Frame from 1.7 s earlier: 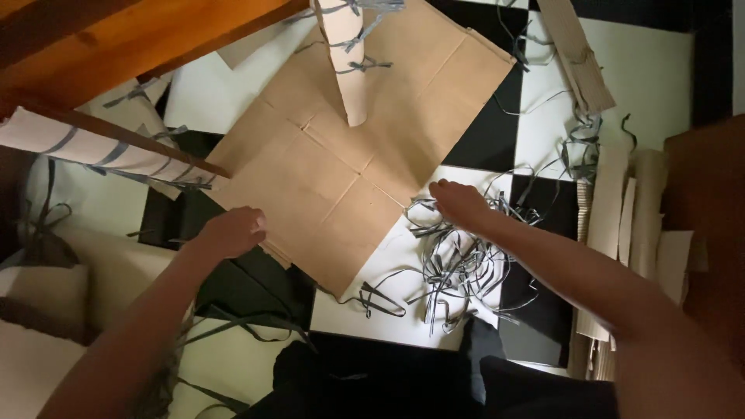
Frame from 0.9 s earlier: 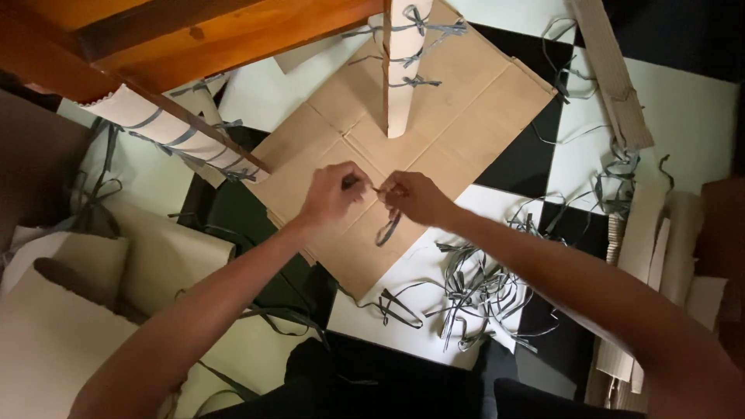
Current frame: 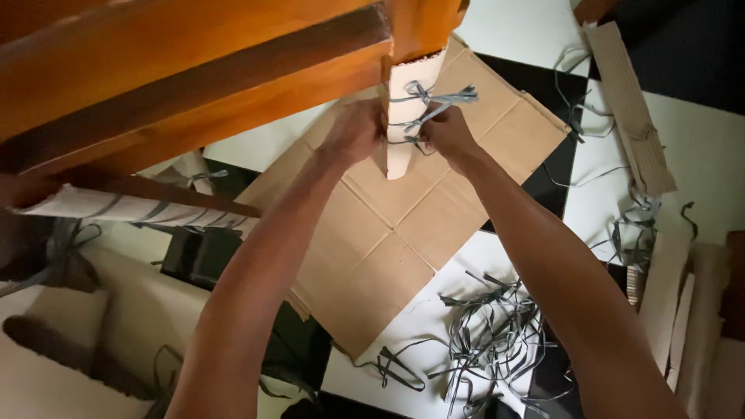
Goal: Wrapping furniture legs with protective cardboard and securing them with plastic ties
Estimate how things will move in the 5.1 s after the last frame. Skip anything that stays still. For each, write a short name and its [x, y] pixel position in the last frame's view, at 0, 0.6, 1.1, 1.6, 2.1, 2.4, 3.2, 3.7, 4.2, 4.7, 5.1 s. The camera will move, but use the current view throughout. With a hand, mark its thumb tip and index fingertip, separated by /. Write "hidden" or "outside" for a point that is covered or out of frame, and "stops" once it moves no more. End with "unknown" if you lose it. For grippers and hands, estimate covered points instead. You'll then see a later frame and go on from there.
grey plastic tie: [383, 202] [378, 153] [378, 162] [393, 176] [391, 172] [404, 162] [401, 161] [405, 172] [404, 162] stops
left hand: [385, 120]/[385, 111] [364, 172]/[370, 170] [367, 190]/[371, 185] [377, 191]/[383, 187] [398, 190]/[398, 191] [405, 178]/[401, 181] [394, 167]/[389, 176] [390, 176]/[390, 181] [374, 171]/[371, 171] [375, 168]/[366, 171] [379, 171]/[374, 173]
right hand: [418, 119]/[413, 119] [419, 169]/[407, 164] [424, 173]/[417, 170] [413, 173]/[408, 175] [399, 172]/[390, 171] [406, 176]/[401, 178] [405, 174]/[406, 179] [423, 170]/[426, 177] [429, 152]/[430, 157] [428, 166]/[438, 146] [412, 165]/[411, 165]

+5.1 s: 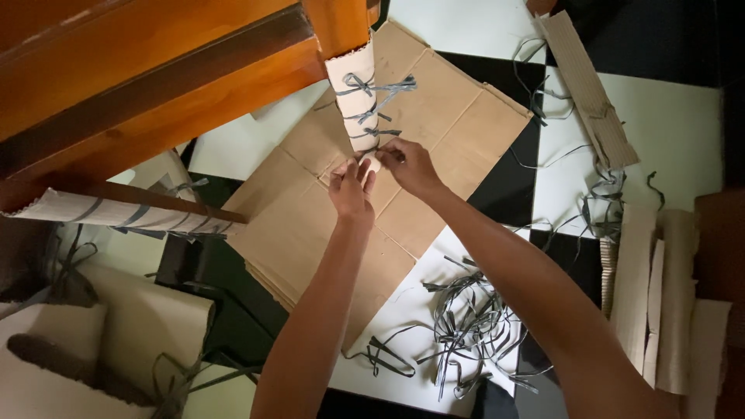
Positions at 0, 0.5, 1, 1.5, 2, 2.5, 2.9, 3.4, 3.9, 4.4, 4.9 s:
left hand: [351, 164]/[346, 165] [346, 160]/[343, 163] [370, 160]/[369, 156] [380, 156]/[378, 157] [372, 152]/[375, 154] [371, 149]/[374, 154] [368, 145]/[371, 154] [375, 148]/[379, 160] stops
right hand: [381, 154]/[380, 155] [389, 144]/[386, 151] [388, 142]/[384, 152] [389, 146]/[388, 157] [386, 163]/[377, 168] [381, 159]/[373, 162] [383, 159]/[375, 163] [384, 163]/[380, 171] [386, 158]/[386, 154] [380, 152]/[386, 148] [388, 153]/[384, 161]

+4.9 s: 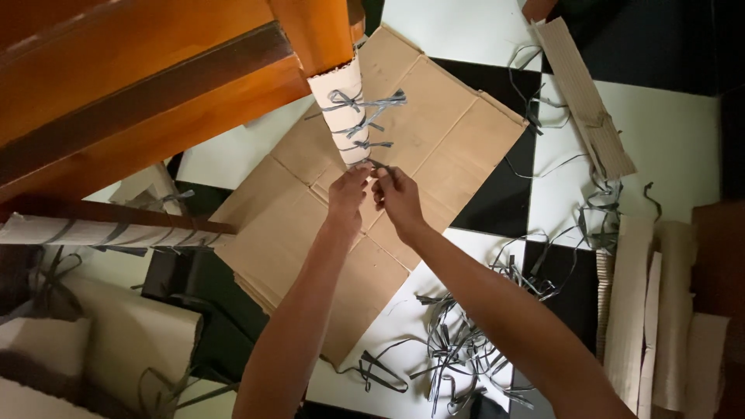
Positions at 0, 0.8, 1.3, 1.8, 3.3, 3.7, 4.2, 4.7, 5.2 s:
right hand: [380, 168]/[376, 175] [380, 155]/[382, 155] [380, 146]/[385, 147] [377, 159]/[380, 163] [368, 169]/[364, 172] [364, 173]/[362, 176] [369, 163]/[370, 170] [372, 159]/[369, 166] [368, 154]/[365, 163]

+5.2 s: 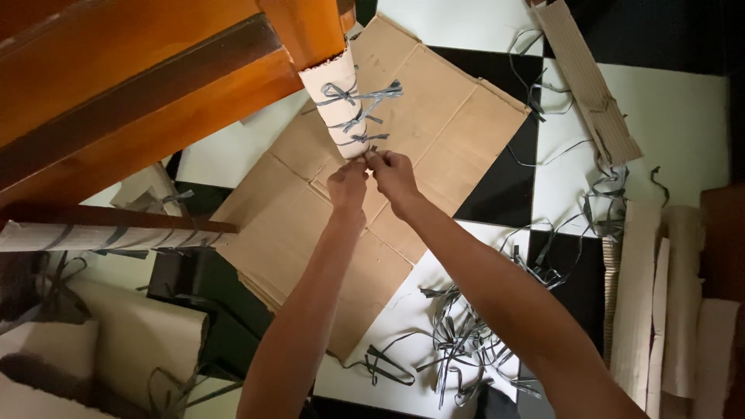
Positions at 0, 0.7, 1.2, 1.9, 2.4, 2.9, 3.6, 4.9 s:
grey plastic tie: hidden hidden hidden hidden hidden hidden [427, 255] [444, 150]
left hand: [361, 160]/[363, 162] [365, 157]/[361, 152] [362, 158]/[364, 157] [357, 157]/[357, 159] [355, 191]/[350, 190] [264, 270]/[262, 260] [289, 279]/[288, 269] [286, 234]/[285, 226]
right hand: [369, 155]/[366, 164] [373, 148]/[372, 160] [374, 143]/[373, 154] [381, 146]/[376, 154] [449, 174]/[452, 177] [465, 254]/[464, 249] [436, 260]/[443, 254] [448, 158]/[445, 156]

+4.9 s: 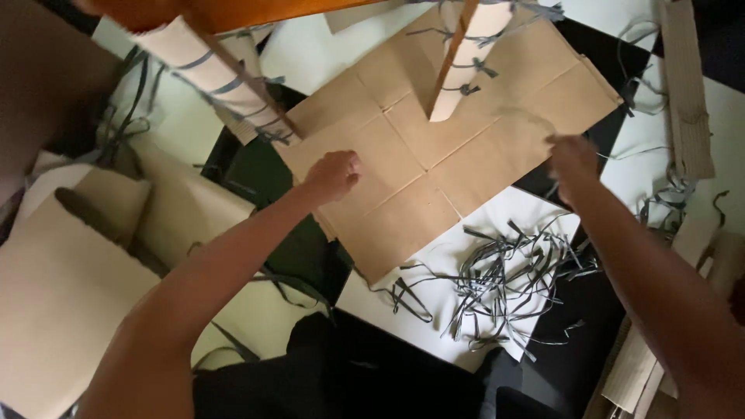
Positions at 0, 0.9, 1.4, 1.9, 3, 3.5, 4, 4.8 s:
grey plastic tie: [547, 134] [480, 134] [440, 111] [442, 118] [442, 123] [444, 133] [457, 138] [460, 131]
left hand: [357, 174]/[356, 167] [431, 98]/[436, 89] [415, 129]/[420, 126] [417, 144]/[422, 140] [414, 157]/[420, 154] [424, 174]/[428, 170] [449, 167]/[454, 163] [451, 139]/[454, 136]
right hand: [550, 143]/[544, 141] [471, 100]/[463, 97] [493, 136]/[486, 133] [487, 155]/[476, 148] [493, 158]/[487, 157] [477, 161]/[470, 155] [464, 144]/[463, 140] [463, 140]/[459, 142]

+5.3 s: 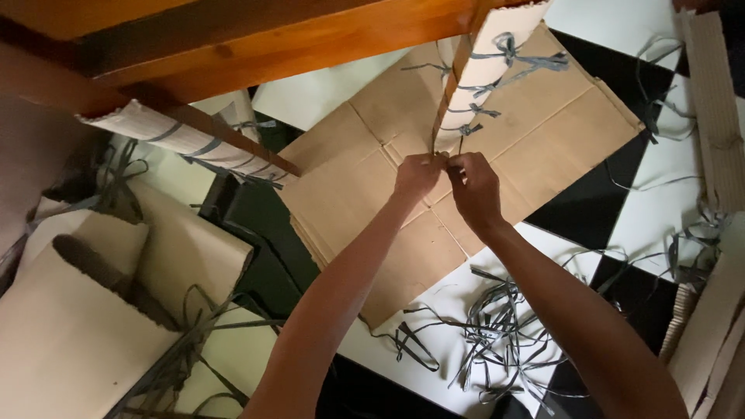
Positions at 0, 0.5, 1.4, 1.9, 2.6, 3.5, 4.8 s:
grey plastic tie: [446, 159] [448, 147] [441, 146] [445, 148] stops
left hand: [440, 161]/[444, 168] [419, 148]/[424, 150] [406, 144]/[407, 147] [429, 151]/[429, 150] [451, 151]/[441, 150] [449, 147]/[447, 146] [446, 151]/[438, 154]
right hand: [447, 165]/[448, 168] [481, 146]/[480, 156] [456, 150]/[461, 151] [468, 140]/[458, 146] [469, 140]/[459, 143] [461, 153]/[453, 156] [455, 152]/[451, 151]

